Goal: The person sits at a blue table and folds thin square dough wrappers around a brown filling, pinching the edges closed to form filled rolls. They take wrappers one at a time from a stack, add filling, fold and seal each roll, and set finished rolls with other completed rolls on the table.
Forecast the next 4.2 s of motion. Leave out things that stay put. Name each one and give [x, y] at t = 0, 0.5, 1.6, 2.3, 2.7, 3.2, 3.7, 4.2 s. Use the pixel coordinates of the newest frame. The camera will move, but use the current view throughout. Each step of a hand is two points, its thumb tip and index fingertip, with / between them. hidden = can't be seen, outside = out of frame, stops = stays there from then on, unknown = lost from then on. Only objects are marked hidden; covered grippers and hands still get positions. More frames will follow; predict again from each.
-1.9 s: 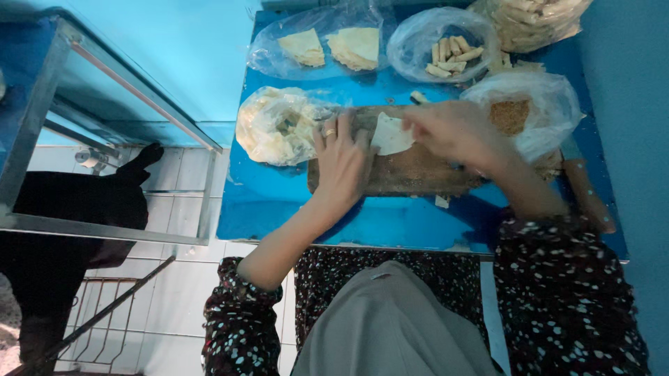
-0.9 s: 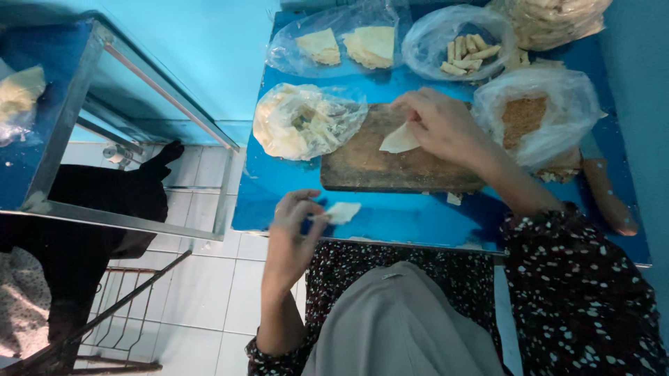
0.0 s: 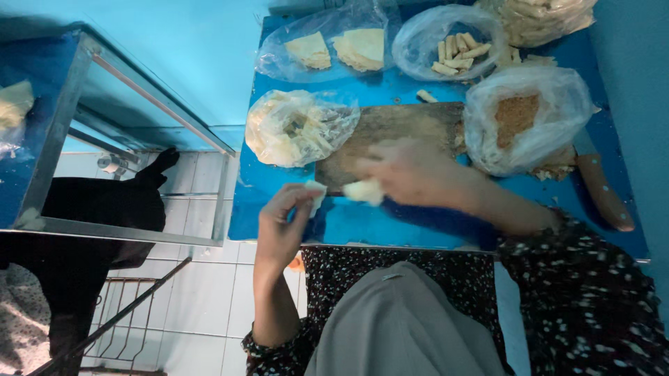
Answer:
thin dough wrapper: [364, 191] [389, 178] [380, 172] [375, 185] [381, 156] [367, 163] stops
thin dough wrapper: [315, 196] [300, 211] stops
left hand: [311, 201]/[317, 192] [384, 202]/[372, 165] [356, 186]/[363, 184] [358, 189]/[371, 187] [362, 166]/[372, 158] [342, 172]/[334, 149] [376, 193]/[353, 171] [374, 197]/[349, 172]
right hand: [378, 186]/[366, 176] [392, 163]/[381, 152] [370, 154]/[358, 119] [374, 145]/[363, 123] [373, 148]/[360, 117] [376, 159]/[365, 120] [341, 129]/[315, 127] [307, 127]/[312, 124]

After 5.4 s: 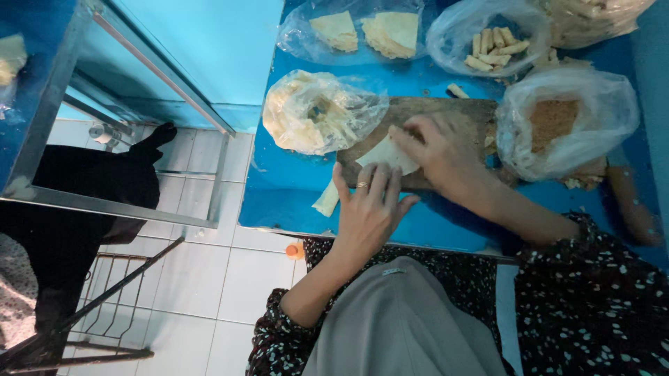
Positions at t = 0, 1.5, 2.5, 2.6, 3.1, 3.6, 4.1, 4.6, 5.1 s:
left hand: [415, 198]/[394, 167] [422, 205]/[398, 169] [375, 169]/[362, 163] [375, 168]/[361, 161] [370, 167]/[364, 166] [385, 166]/[384, 155] [389, 168]/[390, 154] [376, 174]/[379, 162] [385, 155]/[381, 137]
right hand: [411, 157]/[392, 128] [545, 107]/[550, 87] [432, 149]/[446, 127] [400, 160]/[411, 136] [405, 181]/[389, 161] [421, 162]/[422, 127] [417, 154]/[423, 126] [402, 189]/[403, 159] [398, 155]/[395, 127]

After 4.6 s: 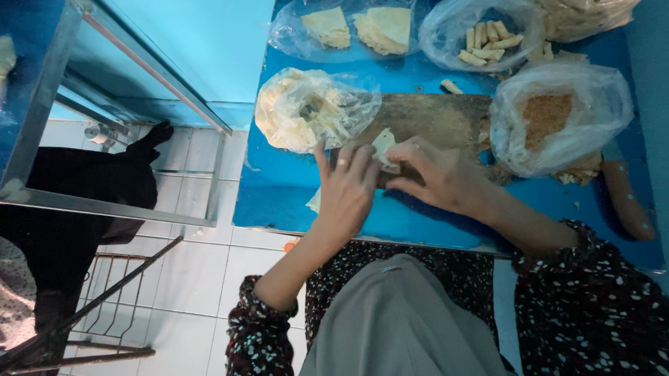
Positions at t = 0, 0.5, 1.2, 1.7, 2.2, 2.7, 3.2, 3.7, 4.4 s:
thin dough wrapper: [386, 151] [385, 148] [383, 146] [384, 146] [385, 140] [385, 138] [385, 125] [396, 103] hidden
thin dough wrapper: [315, 202] [315, 202] [315, 202] [315, 202] [315, 202] [315, 202] [315, 202] [329, 190] [398, 165]
left hand: [370, 173]/[373, 161] [379, 154]/[374, 135] [378, 163]/[379, 155] [377, 156]/[380, 151] [380, 149]/[379, 137] [375, 145]/[377, 129] [328, 172]/[319, 158] [338, 197]/[318, 182] [389, 173]/[386, 165]
right hand: [396, 188]/[396, 157] [391, 153]/[388, 125] [389, 155]/[393, 140] [390, 151]/[393, 140] [391, 152]/[396, 139] [393, 145]/[394, 136] [388, 105]/[399, 88] [407, 109]/[411, 84] [398, 158]/[380, 117]

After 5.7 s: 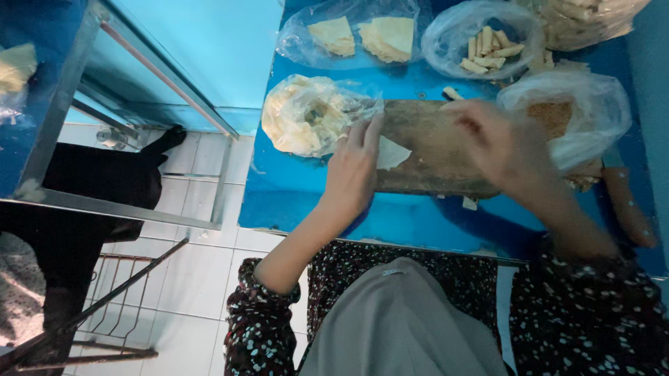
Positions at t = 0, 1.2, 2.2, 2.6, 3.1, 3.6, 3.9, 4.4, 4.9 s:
left hand: [366, 151]/[377, 111] [368, 167]/[363, 156] [360, 169]/[347, 149] [366, 170]/[358, 153] [370, 170]/[363, 159] [372, 172]/[368, 169] [370, 169]/[364, 161] [371, 168]/[365, 162] [375, 167]/[370, 161]
right hand: [456, 128]/[447, 108] [540, 116]/[555, 92] [355, 114]/[346, 113] [417, 138]/[391, 141] [399, 157]/[382, 129] [524, 109]/[531, 81] [524, 139]/[532, 112] [521, 131]/[536, 99] [391, 170]/[393, 158]

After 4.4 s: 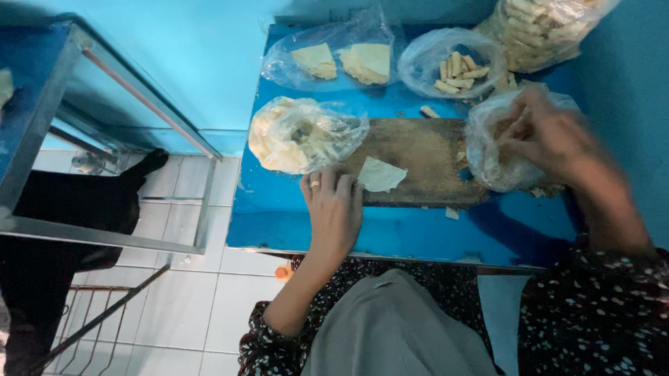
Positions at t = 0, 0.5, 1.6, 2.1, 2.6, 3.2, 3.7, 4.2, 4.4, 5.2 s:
thin dough wrapper: [380, 175] [380, 175] [384, 175] [380, 174] [372, 169] [369, 168] [370, 175] [369, 174] [370, 172] [367, 163]
left hand: [359, 185]/[353, 180] [363, 184]/[358, 179] [380, 181]/[380, 173] [376, 198]/[378, 181] [376, 189]/[370, 181] [369, 183]/[366, 176] [370, 194]/[369, 180] [366, 189]/[367, 183] [363, 185]/[365, 179] [291, 192]/[265, 173]
right hand: [497, 146]/[508, 117] [379, 187]/[380, 175] [405, 173]/[406, 143] [395, 175]/[399, 147] [386, 184]/[380, 159] [386, 183]/[383, 162] [375, 181]/[377, 162] [379, 182]/[380, 169] [377, 183]/[378, 167] [373, 153]/[373, 133]

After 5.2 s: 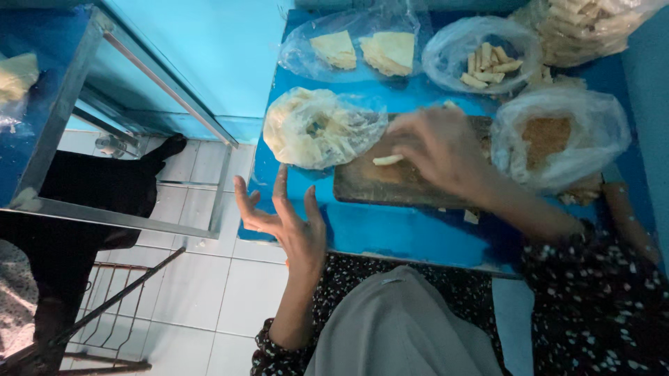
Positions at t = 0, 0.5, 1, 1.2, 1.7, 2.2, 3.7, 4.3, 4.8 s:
small stack of dough wrappers: [389, 51] [389, 51] [389, 51] [384, 47] [377, 50] [367, 171] [483, 245] [344, 200] [514, 249]
left hand: [309, 189]/[284, 169] [314, 183]/[293, 160] [314, 182]/[294, 158] [314, 181]/[294, 159] [311, 180]/[291, 157] [313, 183]/[294, 163] [311, 210]/[298, 189] [259, 231]/[248, 219] [308, 208]/[301, 192]
right hand: [396, 152]/[396, 131] [473, 49]/[468, 13] [403, 31]/[396, 6] [383, 29]/outside [383, 38]/outside [381, 160]/[366, 126] [488, 233]/[487, 192] [343, 234]/[321, 219] [525, 243]/[517, 215]

